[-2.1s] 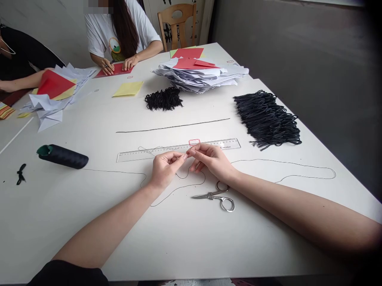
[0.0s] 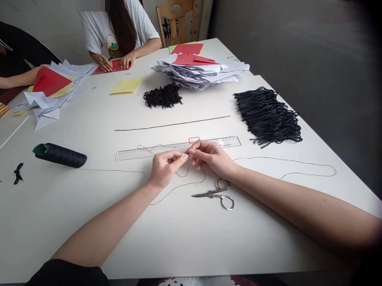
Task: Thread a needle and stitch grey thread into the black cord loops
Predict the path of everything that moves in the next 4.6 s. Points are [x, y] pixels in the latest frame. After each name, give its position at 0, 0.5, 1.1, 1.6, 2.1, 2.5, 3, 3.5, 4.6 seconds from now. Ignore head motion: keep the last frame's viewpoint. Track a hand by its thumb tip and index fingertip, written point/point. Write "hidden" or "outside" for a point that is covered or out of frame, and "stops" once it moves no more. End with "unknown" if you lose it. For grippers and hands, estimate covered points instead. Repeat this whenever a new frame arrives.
sewing needle: [188, 152] [183, 152] [195, 174] [194, 183] [193, 180] [189, 168] [190, 160] [192, 162] [187, 163]
left hand: [188, 155]/[189, 162] [184, 152]/[183, 157] [195, 171]/[194, 176] [198, 180]/[196, 184] [195, 176]/[193, 179] [190, 160]/[189, 164] [191, 160]/[190, 163] [195, 166]/[194, 167] [191, 162]/[190, 164]
right hand: [188, 150]/[190, 156] [195, 143]/[198, 148] [295, 61]/[299, 69] unknown

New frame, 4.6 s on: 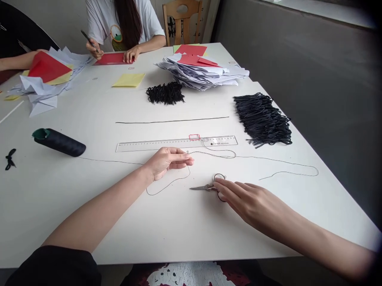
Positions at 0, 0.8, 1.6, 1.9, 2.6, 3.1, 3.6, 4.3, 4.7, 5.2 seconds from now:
small silver scissors: [211, 188] [211, 178] [211, 177] [215, 182] [223, 178] [224, 182] stops
long grey spool thread: [174, 180] [172, 181] [172, 181] [174, 181] [174, 181] [174, 181] [174, 181] [174, 181] [176, 175] [191, 151]
sewing needle: [189, 156] [192, 163] [192, 164] [192, 163] hidden hidden hidden [192, 154] [188, 144] [194, 151]
loose grey thread strand: [296, 164] [296, 164] [296, 164] [296, 164] [289, 166] [291, 169] [282, 164] [276, 162] stops
left hand: [192, 155]/[191, 158] [196, 166]/[194, 170] [196, 167]/[194, 170] [195, 164]/[192, 168] [136, 105]/[135, 110] [104, 90]/[95, 74] [101, 88]/[88, 81] [194, 153]/[188, 148] [188, 145]/[188, 149] [193, 151]/[193, 157]
right hand: [232, 194]/[216, 187] [210, 194]/[228, 180] [211, 190]/[229, 179] [220, 200]/[224, 188] [231, 184]/[234, 178] [228, 179]/[223, 171] unknown

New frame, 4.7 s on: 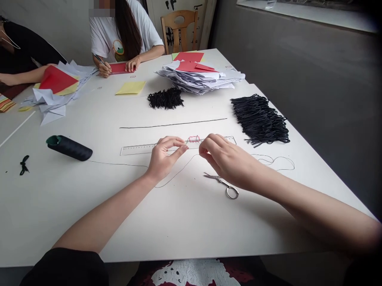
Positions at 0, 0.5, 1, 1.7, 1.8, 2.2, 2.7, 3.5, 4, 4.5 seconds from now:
long grey spool thread: [177, 174] [191, 151] stops
sewing needle: [187, 145] [193, 151] [192, 150] [191, 150] [191, 150] hidden hidden [191, 148] hidden hidden
left hand: [188, 146]/[187, 150] [193, 151]/[193, 157] stops
right hand: [205, 154]/[203, 157] [201, 151]/[200, 155] [196, 142]/[196, 148] [191, 148]/[189, 155] [191, 149]/[189, 155] [192, 147]/[190, 154] [191, 149]/[191, 155] [190, 150]/[187, 154] [192, 149]/[189, 154] [191, 148]/[190, 154]

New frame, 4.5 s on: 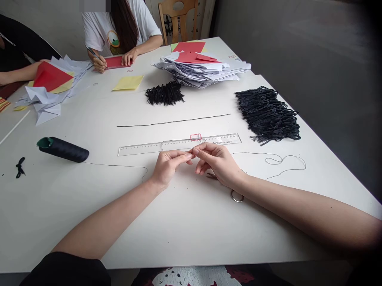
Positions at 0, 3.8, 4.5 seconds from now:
long grey spool thread: [190, 153] [199, 277] [210, 265]
right hand: [192, 149]/[191, 155] [228, 82]/[248, 94] [239, 90]/[250, 105]

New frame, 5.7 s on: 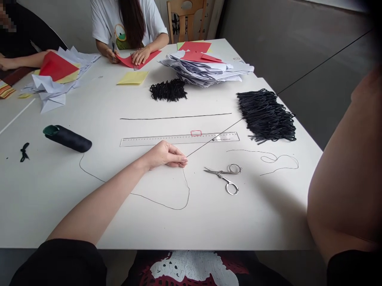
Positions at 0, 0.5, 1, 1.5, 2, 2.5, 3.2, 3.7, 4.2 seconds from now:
small silver scissors: [223, 176] [223, 176] [223, 176] [223, 176] [222, 178] [222, 180] [208, 175] [199, 169] [198, 168]
long grey spool thread: [172, 208] [171, 208] [170, 207] [160, 204] stops
sewing needle: [186, 161] [186, 164] [185, 160] [183, 149] [185, 148] [183, 146] [185, 151] stops
left hand: [190, 160]/[187, 162] [190, 163]/[186, 164] [190, 160]/[185, 162] [184, 146]/[183, 151] [187, 146]/[185, 150] [184, 143]/[184, 147] [187, 151]/[185, 154] stops

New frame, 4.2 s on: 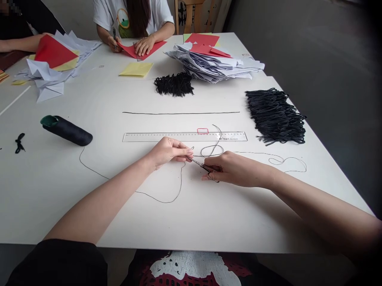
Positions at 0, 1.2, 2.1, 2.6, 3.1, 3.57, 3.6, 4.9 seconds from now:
small silver scissors: [206, 168] [216, 183] stops
long grey spool thread: [166, 202] [166, 203] [166, 202] [166, 203] [165, 203] [155, 183] [172, 151] [187, 145]
left hand: [196, 151]/[192, 155] [193, 151]/[187, 155] [190, 140]/[182, 153] [184, 137]/[185, 150] [186, 138]/[190, 149] [186, 130]/[186, 136] [186, 130]/[186, 137] [192, 142]/[192, 150]
right hand: [206, 176]/[218, 176] [195, 158]/[192, 161] [188, 163]/[182, 168] [193, 156]/[191, 159] [196, 151]/[192, 155] [201, 144]/[201, 146] [200, 144]/[200, 147] [195, 139]/[190, 140]

